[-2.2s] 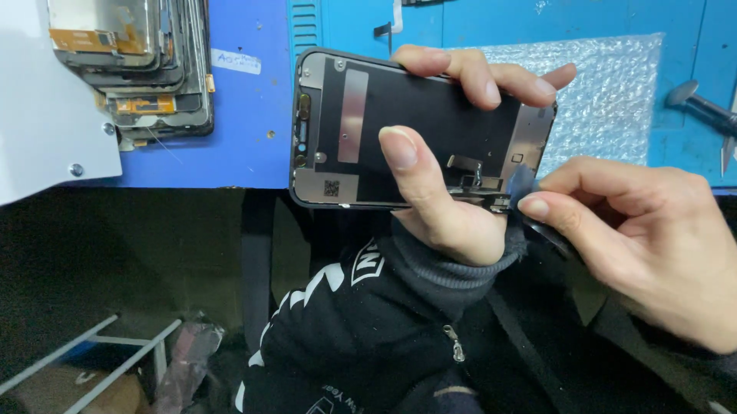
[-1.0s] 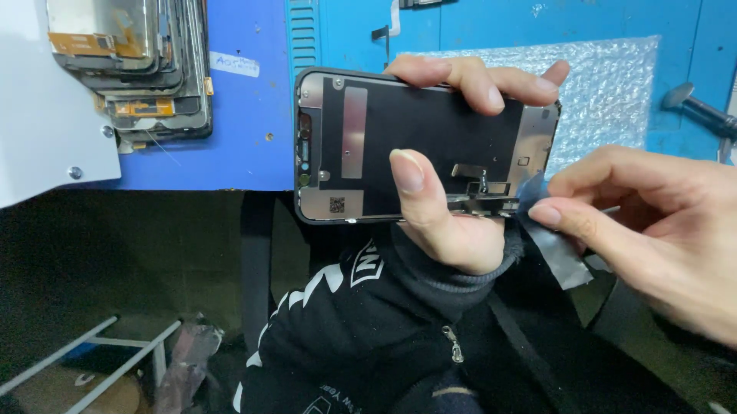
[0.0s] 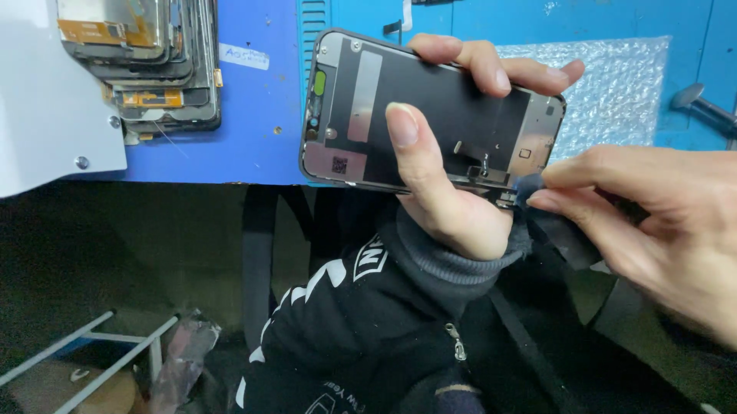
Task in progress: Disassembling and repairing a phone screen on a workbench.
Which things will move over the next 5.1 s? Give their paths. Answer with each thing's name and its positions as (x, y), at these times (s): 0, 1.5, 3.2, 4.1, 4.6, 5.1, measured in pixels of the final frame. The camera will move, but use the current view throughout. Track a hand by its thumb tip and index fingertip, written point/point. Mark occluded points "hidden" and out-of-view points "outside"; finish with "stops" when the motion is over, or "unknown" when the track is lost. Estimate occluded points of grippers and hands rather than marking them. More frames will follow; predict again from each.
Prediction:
phone screen assembly: (430, 120) (441, 108) (426, 120) (425, 119) hidden hidden
left hand: (393, 131)/(468, 93) (366, 120)/(396, 108) (400, 117)/(463, 101) (410, 109)/(469, 104) unknown
right hand: (538, 200)/(548, 176) (542, 196)/(564, 198) (541, 196)/(562, 193) (540, 196)/(561, 192) (531, 197)/(542, 190) (536, 194)/(550, 190)

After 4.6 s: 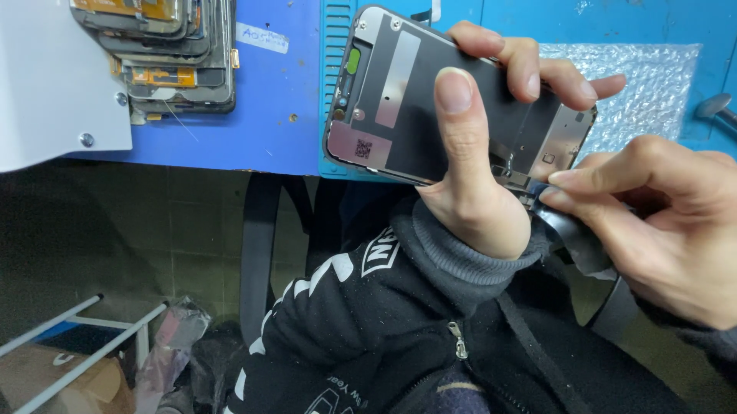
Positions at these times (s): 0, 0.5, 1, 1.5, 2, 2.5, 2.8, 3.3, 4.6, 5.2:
thin blue-grey plastic strip: (572, 232) (573, 232) (565, 237) (562, 242) (562, 238) (564, 238) (563, 240) stops
right hand: (555, 195)/(569, 188) (561, 192)/(577, 189) (559, 203)/(581, 200) (557, 206)/(586, 208) (561, 197)/(587, 197) (557, 200)/(578, 199) (557, 204)/(579, 202) (548, 209)/(575, 217) (556, 199)/(577, 198) (549, 204)/(571, 204)

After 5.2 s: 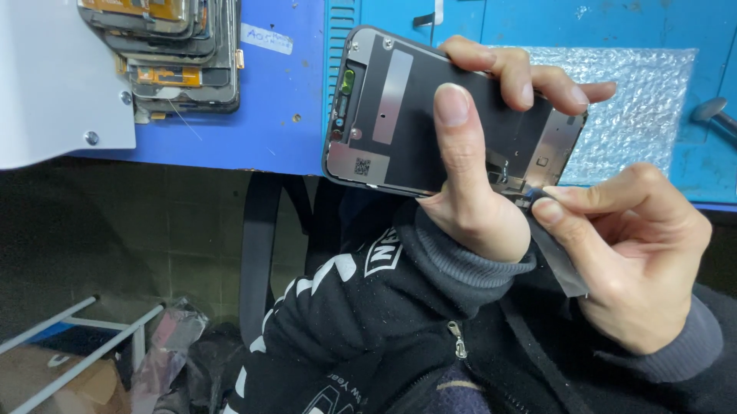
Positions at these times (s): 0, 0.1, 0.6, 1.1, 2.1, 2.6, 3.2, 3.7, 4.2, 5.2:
phone screen assembly: (454, 121) (453, 121) (462, 115) (459, 115) (462, 119) (462, 129) (463, 122) (466, 112) (466, 108) (468, 102)
thin blue-grey plastic strip: (555, 245) (553, 245) (556, 243) (557, 230) (567, 210) (570, 213) (576, 227) (574, 236) (568, 235) (562, 232)
left hand: (452, 106)/(503, 105) (452, 104)/(502, 104) (454, 101)/(505, 103) (447, 104)/(493, 101) (404, 98)/(424, 96) (401, 109)/(422, 107) (403, 117)/(424, 114) (405, 123)/(426, 118) (406, 125)/(427, 120) (397, 125)/(418, 119)
right hand: (546, 208)/(568, 207) (548, 208)/(573, 209) (555, 202)/(581, 202) (583, 202)/(621, 175) (583, 203)/(596, 180) (577, 202)/(589, 180) (572, 204)/(590, 196) (575, 209)/(597, 202) (570, 207)/(591, 206) (559, 203)/(575, 203)

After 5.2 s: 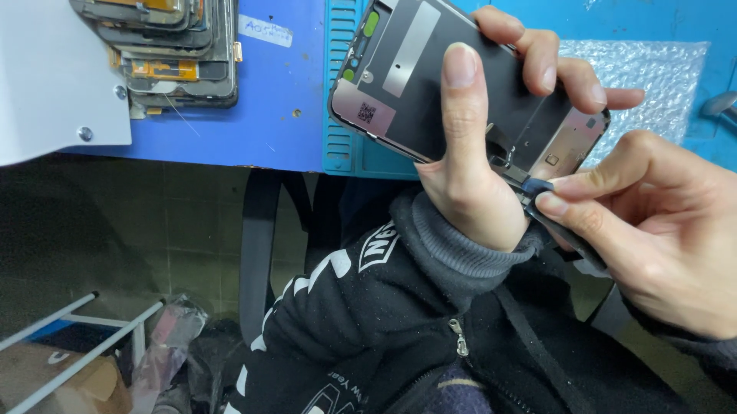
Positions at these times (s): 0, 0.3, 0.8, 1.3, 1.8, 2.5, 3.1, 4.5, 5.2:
phone screen assembly: (466, 97) (470, 96) (464, 98) (458, 120) (464, 130) (459, 140) (461, 135) (457, 119) (457, 137)
thin blue-grey plastic strip: (560, 230) (560, 227) (568, 234) (569, 233) (582, 231) (572, 222) (571, 225) (556, 235) (555, 231)
left hand: (394, 120)/(415, 114) (393, 121)/(415, 114) (396, 123)/(417, 116) (405, 125)/(426, 117) (408, 131)/(430, 122) (402, 138)/(424, 128) (409, 138)/(431, 126) stops
right hand: (557, 201)/(573, 201) (558, 199)/(574, 199) (566, 199)/(584, 193) (569, 203)/(598, 210) (581, 195)/(599, 189) (577, 197)/(597, 191) (575, 196)/(598, 193) (563, 197)/(591, 182) (571, 220)/(563, 193)

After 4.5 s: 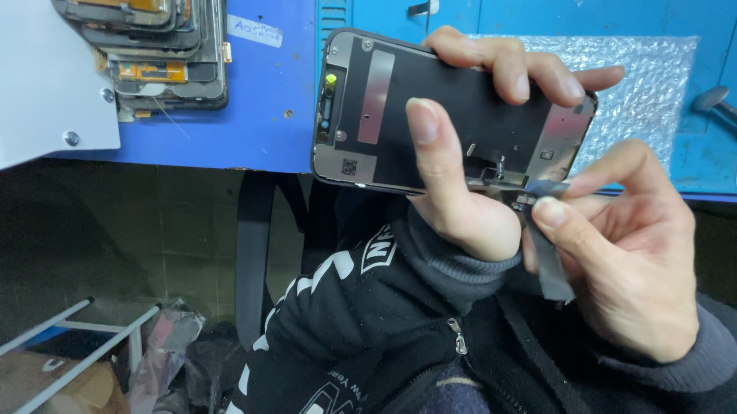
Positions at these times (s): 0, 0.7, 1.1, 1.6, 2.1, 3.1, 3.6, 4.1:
phone screen assembly: (451, 123) (452, 141) (448, 150) (458, 129) (461, 114) (470, 102) (465, 107) (468, 109)
left hand: (405, 146)/(427, 133) (406, 147)/(428, 132) (407, 149)/(430, 132) (403, 148)/(425, 132) (399, 155)/(422, 137) (390, 154)/(412, 135) stops
right hand: (552, 203)/(580, 189) (561, 226)/(554, 199) (552, 231)/(559, 227) (558, 228)/(582, 219) (559, 219)/(576, 211) (546, 218)/(573, 192) (561, 226)/(610, 179) (559, 225)/(557, 230)

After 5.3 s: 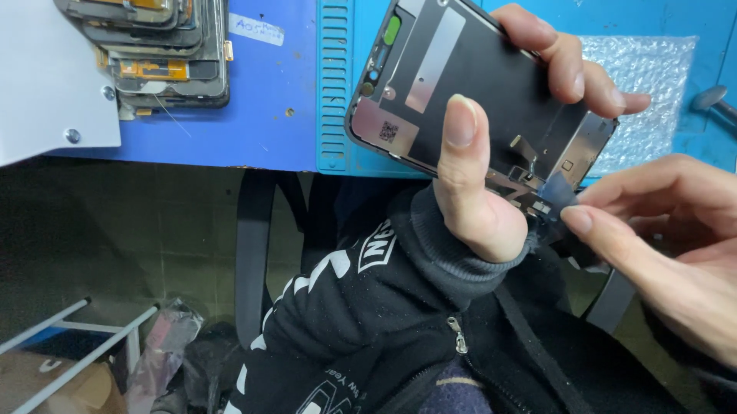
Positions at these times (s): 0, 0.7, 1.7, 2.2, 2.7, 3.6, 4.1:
phone screen assembly: (481, 101) (481, 98) (487, 88) (474, 102) (458, 119) (463, 133) (462, 142)
thin blue-grey plastic strip: (564, 219) (564, 228) (580, 216) (633, 173) (677, 137) stops
left hand: (395, 148)/(418, 126) (380, 144)/(404, 122) (375, 144)/(400, 120) (392, 145)/(448, 82) (428, 140)/(472, 61) (445, 181)/(474, 87) (430, 176)/(475, 69)
right hand: (574, 216)/(586, 202) (567, 199)/(583, 195) (580, 200)/(574, 182) unknown

